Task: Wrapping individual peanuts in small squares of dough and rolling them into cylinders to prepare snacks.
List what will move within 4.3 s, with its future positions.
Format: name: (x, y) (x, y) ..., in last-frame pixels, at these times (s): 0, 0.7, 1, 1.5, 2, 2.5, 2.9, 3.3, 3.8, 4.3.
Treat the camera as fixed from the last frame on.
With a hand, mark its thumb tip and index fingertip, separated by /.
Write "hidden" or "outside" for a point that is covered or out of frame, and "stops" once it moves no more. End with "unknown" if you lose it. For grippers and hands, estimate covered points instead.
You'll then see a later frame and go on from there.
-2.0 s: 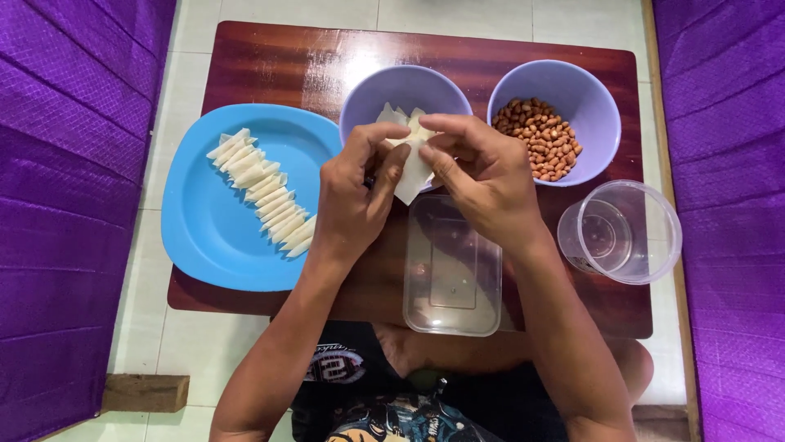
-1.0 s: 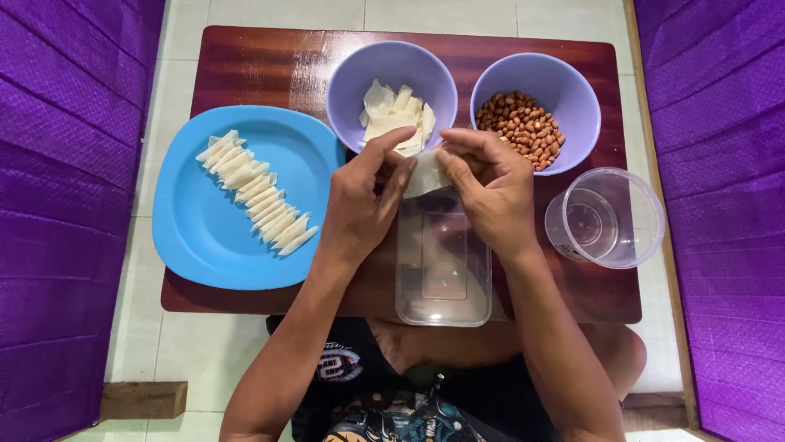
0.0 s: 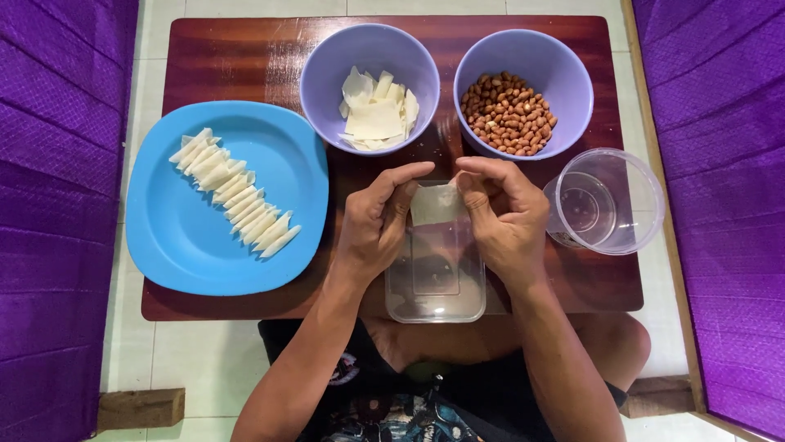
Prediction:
small white dough wrapper: (434, 204) (447, 221) (451, 206) (431, 220) (425, 215) (426, 209) (445, 211) (434, 198) (431, 204) (439, 197)
left hand: (412, 183)/(430, 163) (440, 205)/(449, 179) (443, 208)/(444, 174) (431, 193)/(436, 157) (421, 187)/(425, 153) (413, 188)/(414, 154) (403, 186)/(427, 155) (437, 214)/(430, 193) (419, 195)/(433, 185) (440, 213)/(443, 179)
right hand: (460, 176)/(460, 158) (458, 174)/(463, 154) (485, 158)/(465, 149) (450, 188)/(454, 159) (441, 197)/(448, 165) (450, 192)/(456, 161) (464, 194)/(462, 168) (452, 197)/(466, 154) (451, 207)/(447, 164) (448, 212)/(447, 210)

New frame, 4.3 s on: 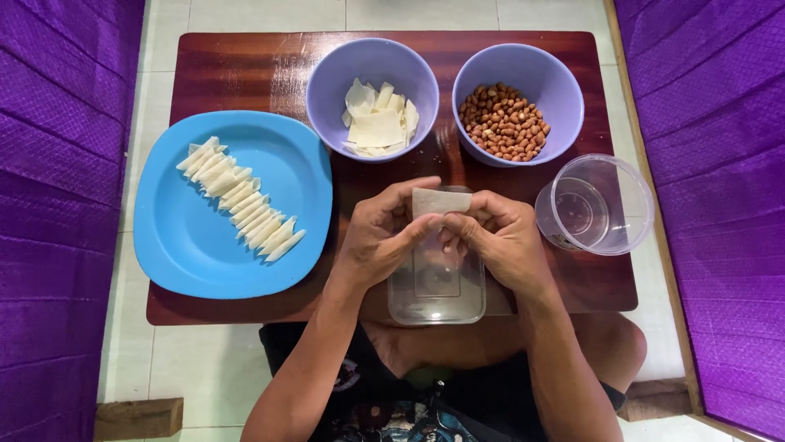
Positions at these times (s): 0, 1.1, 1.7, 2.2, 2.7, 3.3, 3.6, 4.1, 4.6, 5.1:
small white dough wrapper: (440, 203) (442, 218) (441, 223) (442, 239) (424, 241) (431, 242) (431, 245) stops
left hand: (442, 218)/(445, 184) (437, 220)/(438, 187) (437, 223)/(450, 208) (437, 270)/(439, 241) (417, 259)/(421, 249) (417, 254)/(417, 245) (417, 258)/(417, 247) (396, 249)/(403, 238) (393, 249)/(401, 237) (386, 248)/(403, 239)
right hand: (449, 217)/(448, 215) (462, 217)/(454, 210) (458, 216)/(454, 214) (471, 224)/(449, 221) (436, 252)/(437, 244) (435, 254)/(436, 252) (439, 258)/(437, 253) (457, 252)/(453, 247) stops

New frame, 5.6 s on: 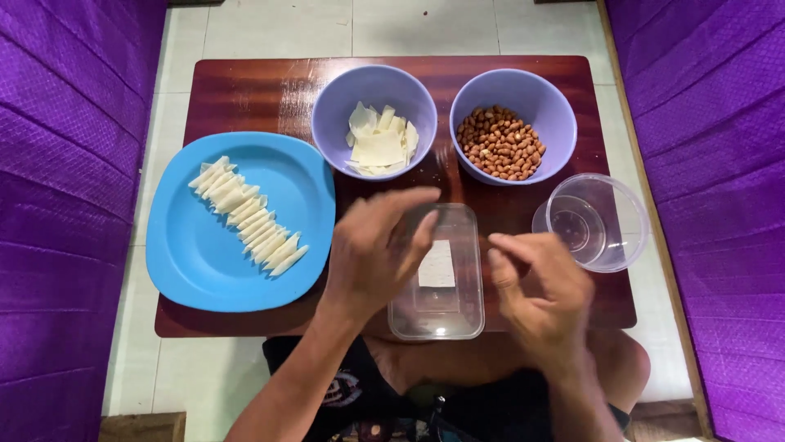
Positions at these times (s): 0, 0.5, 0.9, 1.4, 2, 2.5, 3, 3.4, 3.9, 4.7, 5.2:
left hand: (433, 217)/(433, 192) (414, 163)/(415, 150) (456, 158)/(469, 147) (460, 164)/(470, 157) (457, 165)/(470, 159) (458, 166)/(469, 161) (459, 167)/(472, 161) (459, 164)/(471, 160) (458, 176)/(468, 161) (434, 290)/(432, 274) (430, 284)/(432, 280)
right hand: (490, 259)/(494, 237) (512, 181)/(511, 173) (514, 155)/(510, 132) (519, 128)/(512, 116) (515, 153)/(509, 152) (504, 142)/(500, 140) (502, 144)/(508, 144) (518, 137)/(511, 135) (516, 226)/(492, 214) (444, 285)/(443, 268) (447, 287)/(440, 276)

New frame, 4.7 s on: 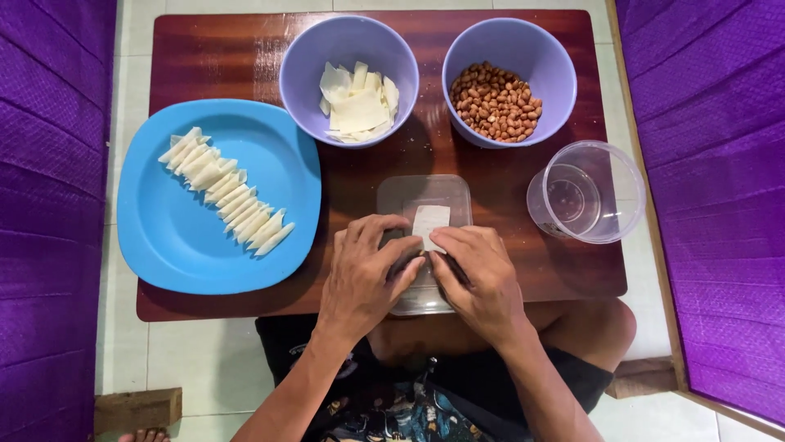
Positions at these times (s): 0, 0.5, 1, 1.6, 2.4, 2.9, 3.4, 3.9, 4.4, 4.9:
left hand: (421, 258)/(418, 243) (417, 253)/(419, 249) (421, 254)/(417, 255) (419, 251)/(419, 245) (419, 251)/(421, 248) (422, 249)/(426, 242) (425, 241)/(424, 240) (423, 240)/(427, 239) stops

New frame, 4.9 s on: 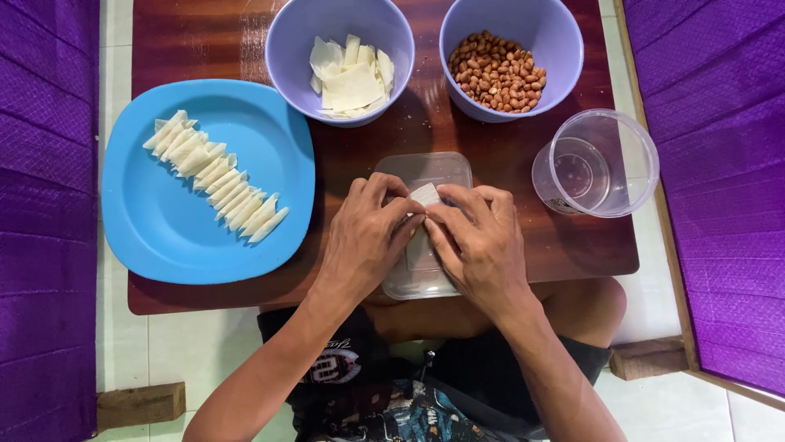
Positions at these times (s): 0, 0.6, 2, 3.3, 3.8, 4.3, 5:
small white dough wrapper: (424, 196) (423, 196) (418, 189) (401, 199) (400, 199) (400, 189) (394, 190)
left hand: (416, 216)/(417, 214) (420, 214)/(416, 210) (418, 197)/(414, 197) (396, 202)/(399, 182) (394, 202)/(400, 191) (399, 202)/(398, 195) (399, 205)/(388, 198)
right hand: (426, 220)/(429, 213) (430, 212)/(430, 210) (426, 193)/(426, 193) (408, 201)/(400, 217) (404, 198)/(402, 202) (408, 198)/(402, 192) (403, 206)/(389, 197)

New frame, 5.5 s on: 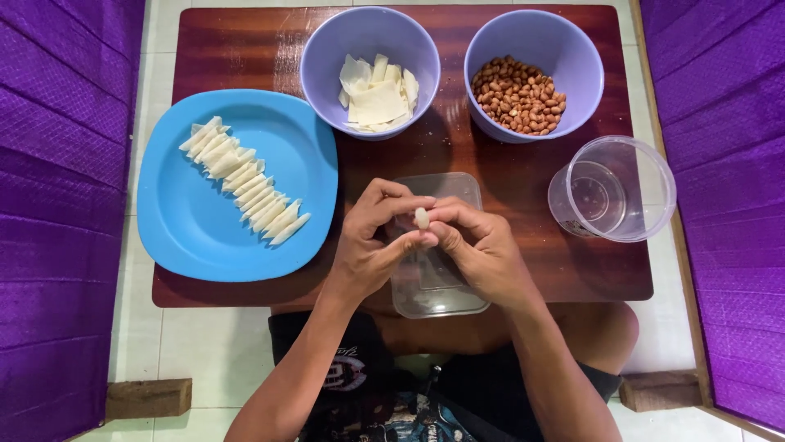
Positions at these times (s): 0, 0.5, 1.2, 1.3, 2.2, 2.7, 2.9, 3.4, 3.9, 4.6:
small white dough wrapper: (422, 219) (426, 211) (463, 200) (460, 201) (423, 203) (418, 207) (419, 204) (290, 207) (228, 176) (215, 169)
thin dough scrap: hidden hidden hidden hidden hidden hidden hidden (206, 168) (220, 166) (148, 143)
left hand: (437, 233)/(434, 200) (440, 218)/(440, 203) (452, 218)/(457, 216) (456, 217)/(458, 211) (438, 207)/(436, 191) (415, 193)/(419, 187) (429, 208)/(426, 196) (204, 194)/(200, 186) (220, 176)/(211, 165) (150, 151)/(139, 151)
right hand: (429, 227)/(415, 226) (436, 218)/(427, 219) (463, 204)/(450, 207) (459, 208)/(445, 210) (430, 210)/(421, 208) (426, 216)/(419, 211) (425, 215)/(416, 214) (297, 212)/(293, 209) (251, 172)/(244, 177) (245, 161)/(241, 162)

